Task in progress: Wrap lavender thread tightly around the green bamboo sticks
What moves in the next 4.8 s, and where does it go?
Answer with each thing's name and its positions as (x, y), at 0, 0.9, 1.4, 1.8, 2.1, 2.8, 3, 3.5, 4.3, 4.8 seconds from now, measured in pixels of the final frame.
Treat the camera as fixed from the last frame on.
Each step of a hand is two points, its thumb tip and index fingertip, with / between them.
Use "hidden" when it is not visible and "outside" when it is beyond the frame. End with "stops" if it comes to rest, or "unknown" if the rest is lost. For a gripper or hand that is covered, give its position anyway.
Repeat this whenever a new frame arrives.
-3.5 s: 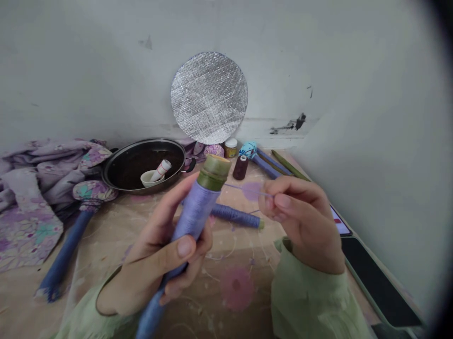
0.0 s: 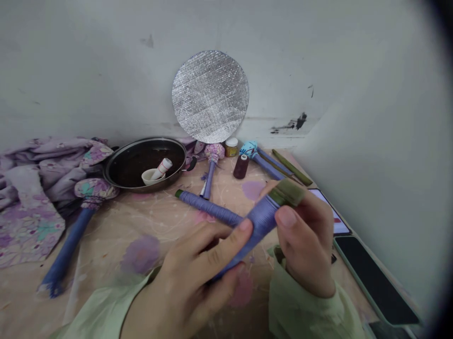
green bamboo stick wrapped in lavender thread: (237, 244) (217, 238) (213, 230) (216, 232) (216, 234) (209, 239) (205, 233) (206, 229) (212, 235) (197, 215)
left hand: (232, 267)/(256, 219) (223, 251)/(230, 199) (217, 237)/(227, 193) (225, 241)/(238, 201) (227, 244)/(234, 207) (224, 242)/(233, 195) (217, 233)/(224, 189) (220, 229)/(226, 189) (225, 241)/(233, 199) (211, 215)/(213, 172)

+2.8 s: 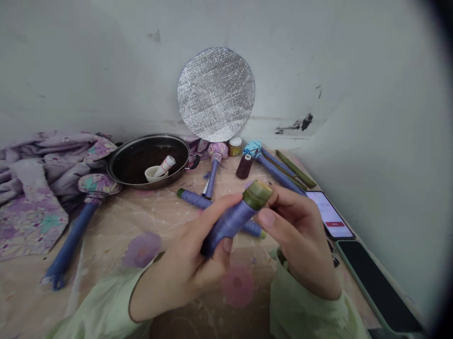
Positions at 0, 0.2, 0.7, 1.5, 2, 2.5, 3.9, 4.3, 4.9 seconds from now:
green bamboo stick wrapped in lavender thread: (216, 239) (212, 234) (212, 229) (218, 236) (204, 214) hidden (236, 249) (228, 247) (209, 227)
left hand: (230, 243)/(242, 196) (223, 234)/(232, 189) (225, 229)/(233, 189) (231, 242)/(242, 199) (217, 215)/(220, 171) unknown
right hand: (249, 208)/(265, 228) (258, 206)/(258, 225) (250, 205)/(249, 224) (255, 198)/(269, 220) (258, 188)/(256, 201) (267, 193)/(266, 210) (270, 188)/(284, 216) (277, 188)/(277, 214) (270, 187)/(271, 202)

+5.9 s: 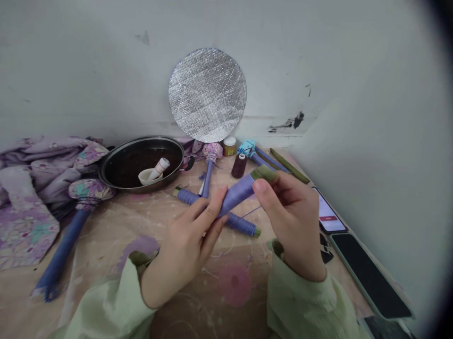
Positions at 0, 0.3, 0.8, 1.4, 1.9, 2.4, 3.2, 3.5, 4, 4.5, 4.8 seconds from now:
green bamboo stick wrapped in lavender thread: (216, 212) (227, 236) (222, 230) (214, 218) (213, 216) (214, 218) (219, 220) (217, 220) (220, 212) (228, 239) (218, 221)
left hand: (221, 217)/(229, 186) (242, 247)/(249, 205) (236, 235)/(243, 218) (233, 221)/(234, 211) (230, 218)/(230, 196) (229, 221)/(229, 196) (235, 226)/(238, 206) (235, 223)/(238, 208) (228, 217)/(232, 189) (242, 241)/(243, 238) (235, 221)/(229, 222)
right hand: (249, 181)/(262, 202) (262, 181)/(268, 203) (279, 170)/(272, 199) (269, 183)/(267, 190) (265, 183)/(263, 193) (259, 181)/(264, 196) (265, 183)/(267, 198) (269, 180)/(267, 194) (258, 175)/(272, 199) (265, 178)/(275, 203) (258, 173)/(272, 197)

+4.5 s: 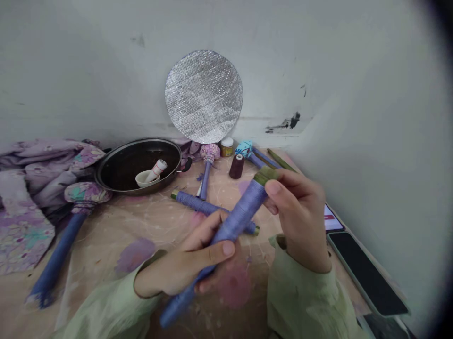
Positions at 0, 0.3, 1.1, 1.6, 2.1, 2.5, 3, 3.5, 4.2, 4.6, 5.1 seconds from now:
green bamboo stick wrapped in lavender thread: (223, 240) (213, 222) (200, 212) (205, 210) (207, 212) (216, 212) (233, 244) (223, 237) (224, 231) (224, 228) (219, 228)
left hand: (237, 241)/(239, 239) (230, 222)/(225, 223) (216, 211)/(210, 214) (222, 212)/(219, 208) (222, 214)/(224, 194) (224, 220)/(225, 194) (244, 256)/(249, 234) (239, 243)/(249, 234) (233, 235)/(233, 234) (229, 233)/(232, 225) (232, 232)/(232, 233)
right hand: (259, 179)/(269, 204) (253, 174)/(266, 197) (254, 175)/(254, 191) (250, 184)/(247, 194) (251, 185)/(250, 198) (253, 178)/(262, 200) (252, 182)/(263, 203) (257, 182)/(258, 194) (251, 187)/(250, 191) (250, 187)/(248, 192) (261, 173)/(243, 181)

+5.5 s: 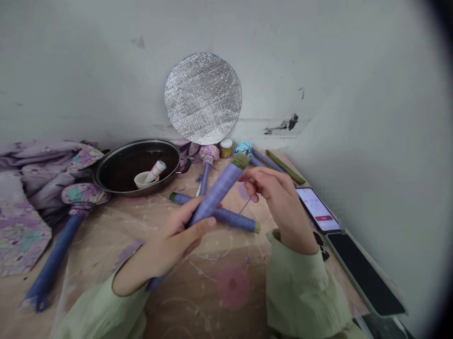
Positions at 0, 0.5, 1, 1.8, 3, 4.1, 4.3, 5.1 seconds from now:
green bamboo stick wrapped in lavender thread: (200, 216) (201, 212) (207, 212) (214, 209) (218, 214) (217, 220) (216, 214) (222, 222)
left hand: (221, 217)/(218, 217) (218, 213)/(212, 220) (215, 214)/(216, 200) (218, 217)/(221, 193) (216, 225)/(233, 193) (217, 229)/(244, 204) (217, 227)/(236, 196) (229, 237)/(237, 202)
right hand: (252, 171)/(244, 185) (248, 181)/(245, 189) (243, 177)/(251, 193) (244, 175)/(256, 193) (247, 180)/(245, 184) (249, 183)/(250, 187) (254, 172)/(245, 177) (251, 172)/(246, 170)

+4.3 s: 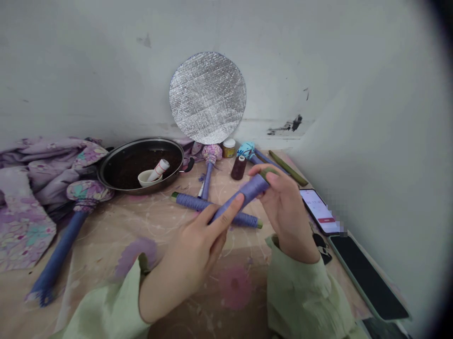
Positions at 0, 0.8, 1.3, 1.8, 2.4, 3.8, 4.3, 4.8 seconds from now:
green bamboo stick wrapped in lavender thread: (222, 213) (228, 222) (211, 218) (210, 214) (230, 241) (204, 206) (200, 202) (200, 203)
left hand: (222, 226)/(242, 196) (234, 236)/(242, 202) (225, 214)/(234, 210) (225, 211)/(227, 217) (243, 252)/(251, 240) (214, 211)/(219, 204) (212, 207)/(206, 215) (212, 205)/(213, 201)
right hand: (261, 172)/(252, 177) (258, 172)/(254, 170) (265, 165)/(257, 176) (262, 174)/(261, 182) (263, 178)/(259, 186) (255, 167)/(260, 192) (253, 172)/(247, 190) (246, 176)/(250, 195)

